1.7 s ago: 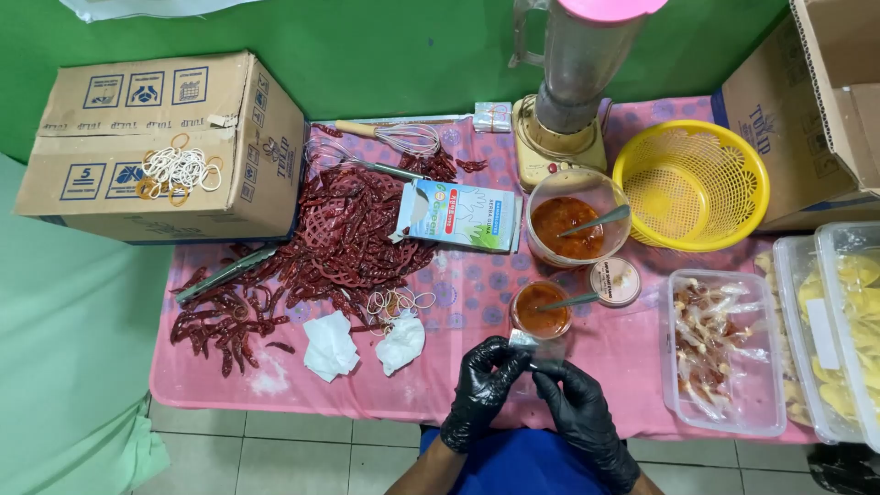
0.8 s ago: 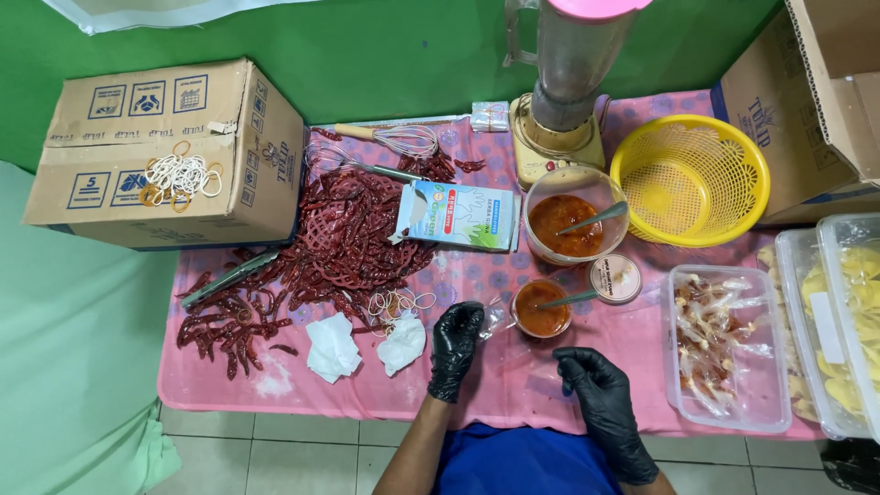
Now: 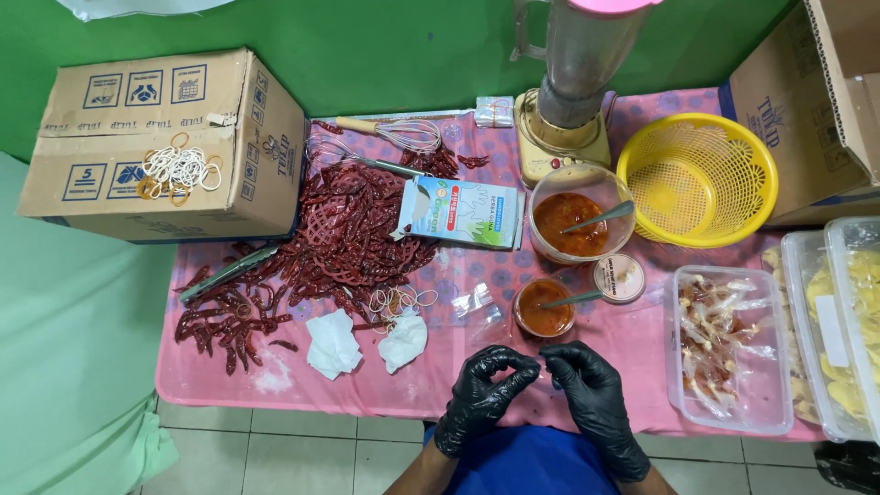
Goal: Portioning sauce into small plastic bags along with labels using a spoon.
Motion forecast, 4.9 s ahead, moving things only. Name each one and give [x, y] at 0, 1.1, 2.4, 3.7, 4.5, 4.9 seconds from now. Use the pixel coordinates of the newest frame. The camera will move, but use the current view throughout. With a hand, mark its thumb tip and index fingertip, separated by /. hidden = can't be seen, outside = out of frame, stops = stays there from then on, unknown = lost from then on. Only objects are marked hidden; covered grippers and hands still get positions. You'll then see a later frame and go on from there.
left hand: [532, 369]/[535, 367] [528, 373]/[515, 388] [528, 374]/[531, 365] [536, 369]/[540, 363] [537, 365]/[529, 352] [556, 388]/[540, 357]
right hand: [553, 359]/[545, 352] [546, 370]/[553, 372] [565, 363]/[563, 356] [555, 368]/[546, 355] [543, 378]/[537, 363] [566, 369]/[575, 352]

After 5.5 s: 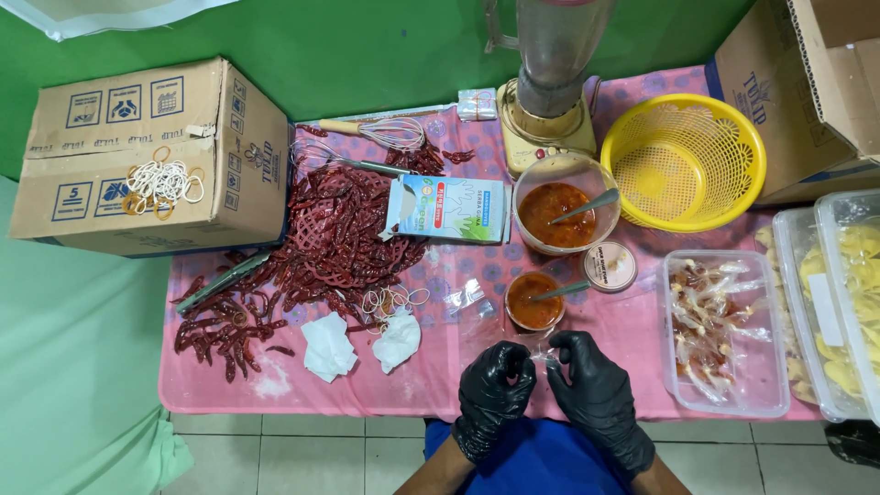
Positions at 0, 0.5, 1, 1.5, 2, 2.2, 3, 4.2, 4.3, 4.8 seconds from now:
small clear plastic bag: [542, 356] [539, 364] [536, 361] [535, 367] [523, 366] [527, 366] [523, 365] [501, 365] [497, 363] [497, 352]
long metal spoon: [560, 292] [560, 292] [560, 292] [560, 292] [560, 292] [560, 292] [560, 292] [546, 313] [553, 306] [568, 312]
left hand: [532, 362]/[524, 347] [537, 366]/[530, 359] [532, 358]/[529, 336] [543, 371]/[529, 335] [531, 364]/[531, 349] [546, 369]/[533, 349] [536, 354]/[525, 344] [530, 364]/[517, 352] [527, 362]/[515, 348] [523, 349]/[510, 333]
right hand: [551, 364]/[556, 343] [549, 376]/[552, 348] [567, 375]/[545, 361] [559, 379]/[549, 366] [537, 395]/[539, 360] [536, 385]/[542, 367] [547, 382]/[549, 355] [579, 329]/[567, 314] [582, 325]/[574, 309] [615, 307]/[596, 304]

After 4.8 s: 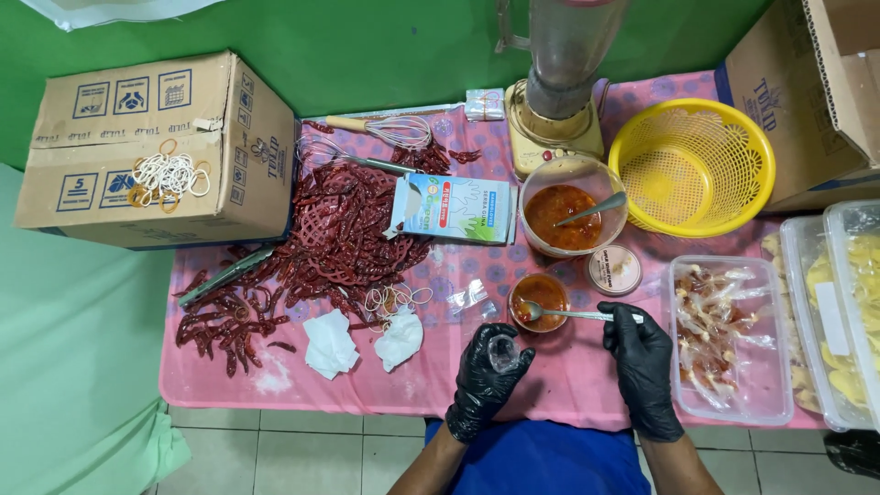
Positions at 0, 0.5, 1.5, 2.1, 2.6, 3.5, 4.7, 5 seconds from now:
long metal spoon: [573, 313] [575, 309] [583, 305] [579, 332] [537, 362] [567, 313] [541, 366] [573, 323]
left hand: [528, 349]/[515, 333] [522, 336]/[510, 321] [521, 328]/[513, 321] [528, 330]/[516, 323] [519, 329]/[513, 326] [513, 330]/[506, 323] [523, 329]/[514, 322] [522, 334]/[513, 326]
right hand: [621, 309]/[602, 306] [625, 311]/[605, 305] [641, 301]/[619, 298] [640, 325]/[614, 324] [573, 390]/[551, 381] [621, 307]/[601, 303] [576, 396]/[555, 383] [632, 331]/[612, 321]

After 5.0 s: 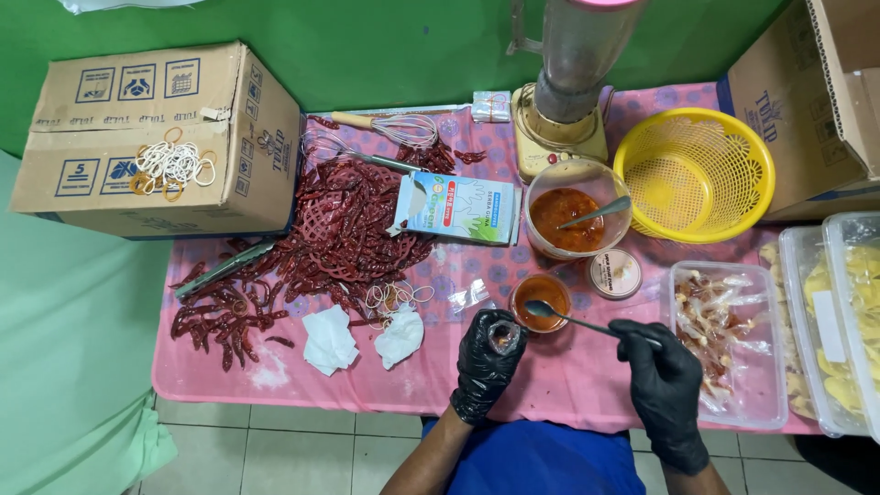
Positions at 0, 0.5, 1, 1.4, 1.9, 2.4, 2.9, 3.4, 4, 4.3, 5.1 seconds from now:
small clear plastic bag: [503, 337] [512, 339] [522, 348] [532, 351] [548, 348] [546, 339] [546, 336] [539, 348] [547, 350] [550, 351] [540, 365]
long metal spoon: [577, 323] [567, 295] stops
left hand: [526, 333]/[517, 324] [537, 337]/[526, 324] [545, 363]/[529, 331] [544, 348]/[538, 345] [546, 350]/[540, 353] [542, 350]/[534, 352] [537, 353]/[529, 349] [533, 358]/[534, 323] [544, 363]/[555, 357] [538, 373]/[551, 378] [527, 371]/[535, 376]
right hand: [635, 332]/[616, 323] [570, 344]/[594, 299] [540, 337]/[531, 328] [522, 371]/[527, 316] [543, 369]/[549, 312] [564, 357]/[571, 301] [586, 335]/[574, 297] [558, 342]/[548, 335] [565, 339]/[552, 337] [568, 341]/[559, 340] [560, 376]/[551, 368]

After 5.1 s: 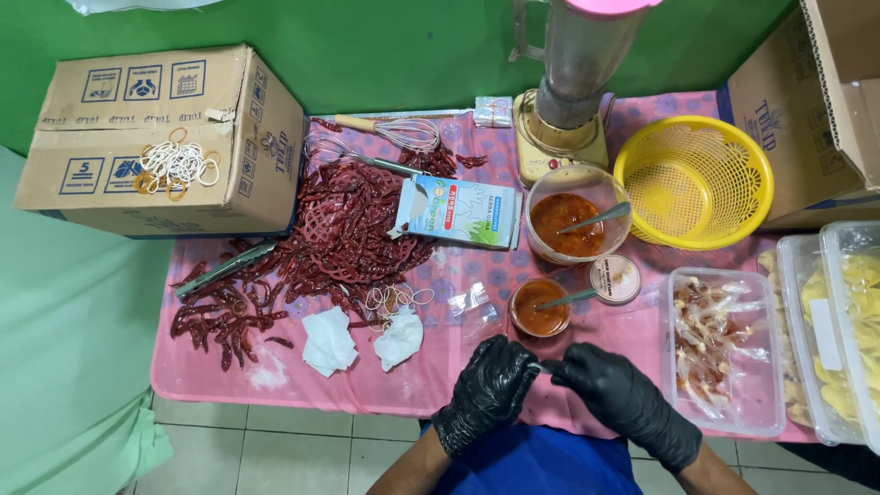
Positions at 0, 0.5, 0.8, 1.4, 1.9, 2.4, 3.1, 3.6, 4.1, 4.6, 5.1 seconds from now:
small clear plastic bag: [539, 367] [549, 376] [537, 371] [550, 365] [549, 359] [553, 365] [557, 399] [540, 352] [547, 353] [559, 378] [550, 381]
left hand: [526, 373]/[534, 378] [537, 373]/[545, 370] [539, 374]/[535, 374] [542, 362]/[547, 361] [542, 365]/[544, 358] [551, 366]/[547, 373] [561, 390]/[567, 388] [522, 350]/[529, 339] [552, 379]/[557, 381] [548, 375]/[550, 378] [530, 371]/[535, 372]
right hand: [559, 378]/[550, 370] [557, 387]/[552, 376] [554, 377]/[553, 371] [572, 365]/[562, 357] [576, 344]/[560, 341] [572, 357]/[562, 351] [566, 339]/[557, 340] [568, 364]/[566, 360] [556, 361]/[549, 346] [575, 374]/[574, 407] [555, 380]/[560, 370]

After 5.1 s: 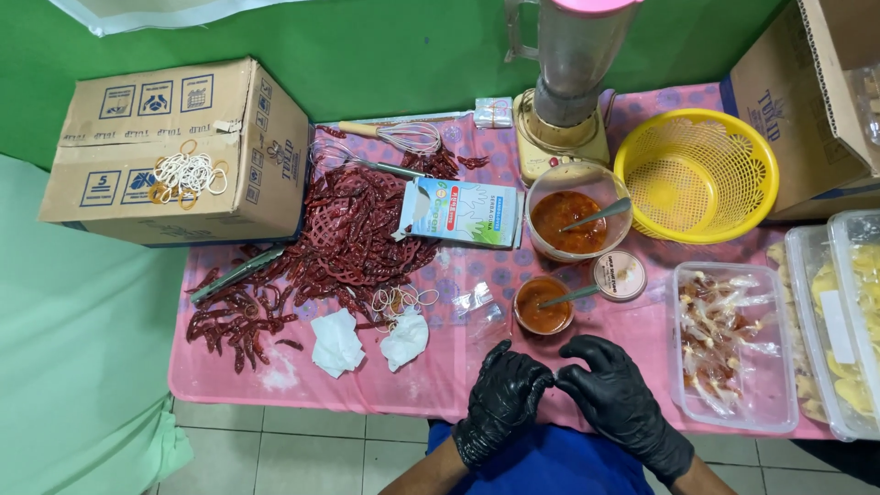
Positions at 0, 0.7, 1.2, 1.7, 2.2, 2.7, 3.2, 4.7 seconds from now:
small clear plastic bag: [554, 381] [558, 368] [562, 348] [557, 350] [551, 346] [549, 335] [547, 333] [540, 362]
left hand: [533, 371]/[538, 372] [551, 375]/[554, 377] [548, 350]/[545, 344] [548, 346]/[541, 344] [551, 347]/[546, 347] [547, 348]/[547, 341] [544, 347]/[545, 341] [539, 362]/[540, 359]
right hand: [559, 381]/[564, 370] [582, 352]/[572, 344] [558, 353]/[558, 333] [552, 362]/[552, 367] [562, 372]/[562, 364] [561, 355]/[560, 349] [557, 346]/[552, 350] [545, 365]/[538, 364]

